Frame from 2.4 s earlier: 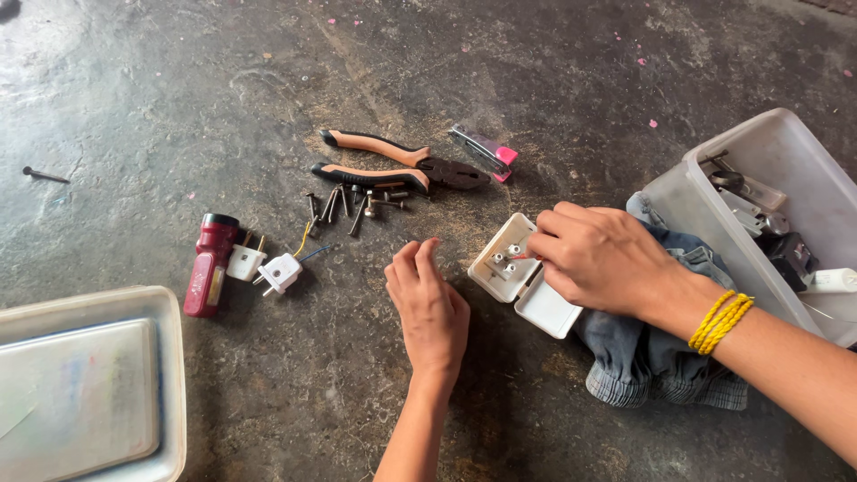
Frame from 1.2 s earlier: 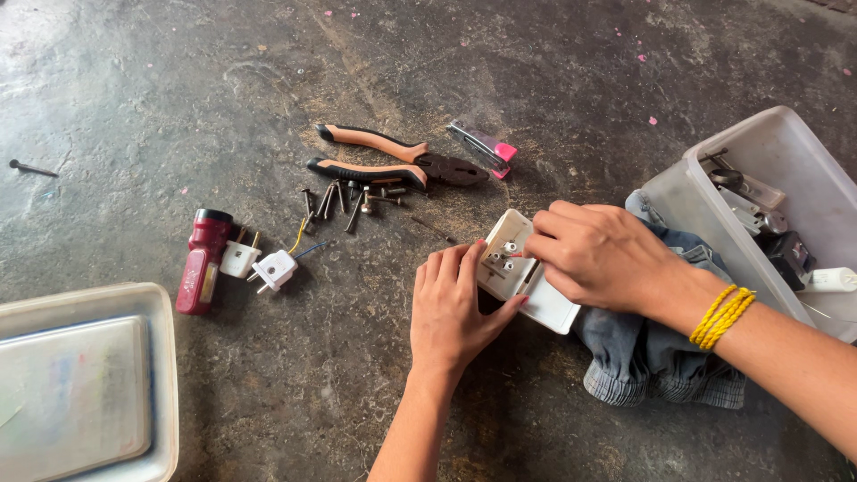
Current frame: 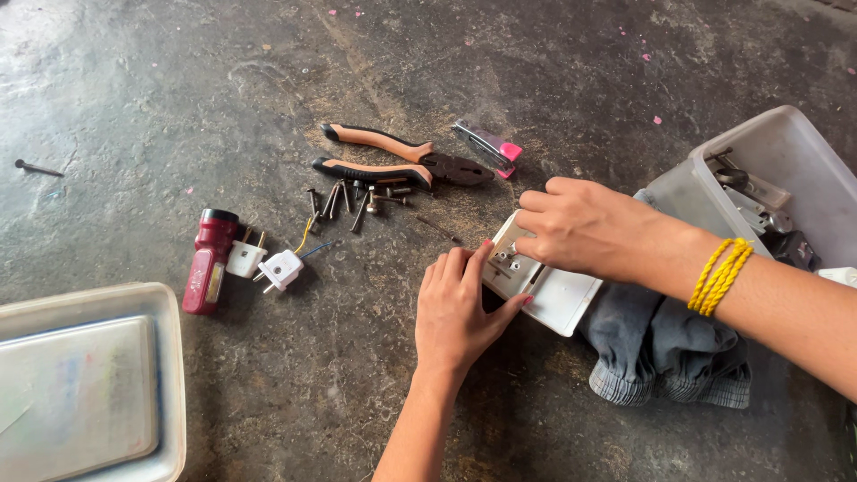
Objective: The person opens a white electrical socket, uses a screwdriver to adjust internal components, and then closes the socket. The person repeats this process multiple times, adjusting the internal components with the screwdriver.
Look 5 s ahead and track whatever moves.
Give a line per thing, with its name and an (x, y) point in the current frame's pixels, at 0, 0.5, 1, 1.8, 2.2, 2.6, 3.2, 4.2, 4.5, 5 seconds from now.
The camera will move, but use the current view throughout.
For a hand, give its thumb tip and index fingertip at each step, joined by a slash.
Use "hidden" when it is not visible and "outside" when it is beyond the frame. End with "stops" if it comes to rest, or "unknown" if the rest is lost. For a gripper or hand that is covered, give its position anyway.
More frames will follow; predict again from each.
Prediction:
small red screwdriver: (517, 250) (524, 251) (530, 252) (538, 242) (529, 242) (530, 243) (536, 243) (541, 230) (528, 240) (537, 236)
right hand: (545, 243)/(547, 245) (541, 253)/(525, 241) (539, 255)/(540, 250) (552, 248)/(555, 239) (547, 243)/(544, 236) (542, 244)/(540, 224) (547, 248)/(543, 229) (548, 227)/(547, 214) (535, 237)/(539, 214) (541, 233)/(568, 221)

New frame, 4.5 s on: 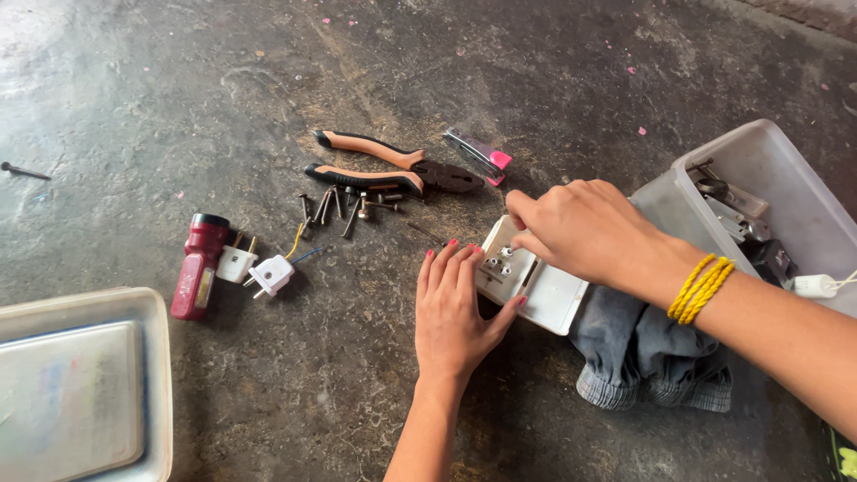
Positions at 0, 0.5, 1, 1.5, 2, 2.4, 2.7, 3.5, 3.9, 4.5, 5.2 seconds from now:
small red screwdriver: (517, 245) (526, 241) (527, 237) (524, 247) (531, 245) (524, 242) (517, 243) (517, 246) (515, 247) (543, 253) (525, 260)
right hand: (524, 242)/(528, 219) (530, 238)/(556, 226) (537, 234)/(544, 219) (534, 248)/(537, 227) (532, 238)/(571, 243) (540, 235)/(546, 231) (518, 245)/(541, 232) (518, 243)/(541, 233) (534, 247)/(523, 235) (545, 234)/(553, 241) (547, 266)/(544, 256)

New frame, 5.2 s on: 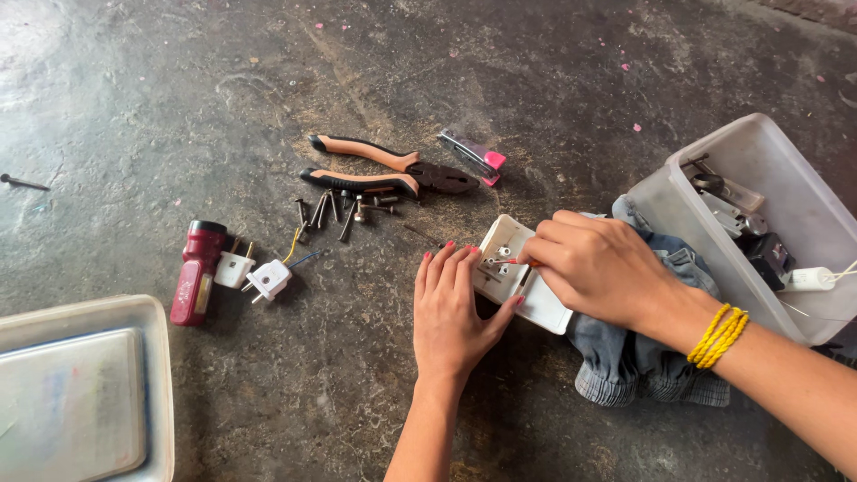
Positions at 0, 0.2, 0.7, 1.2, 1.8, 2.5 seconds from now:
white electrical socket box: (522, 277) (523, 277) (524, 278) (521, 281) (524, 295) (500, 246)
small red screwdriver: (518, 261) (514, 259) (498, 254) (496, 254) (502, 258) (601, 237)
left hand: (517, 298)/(474, 251) (517, 297)/(475, 250) (515, 297)/(474, 251) (516, 295)/(474, 248) (544, 325)/(475, 241) (501, 272)/(475, 251)
right hand: (540, 266)/(537, 257) (533, 265)/(529, 256) (509, 246)/(518, 241) (494, 252)/(499, 235) (503, 253)/(510, 238) (589, 258)/(591, 220)

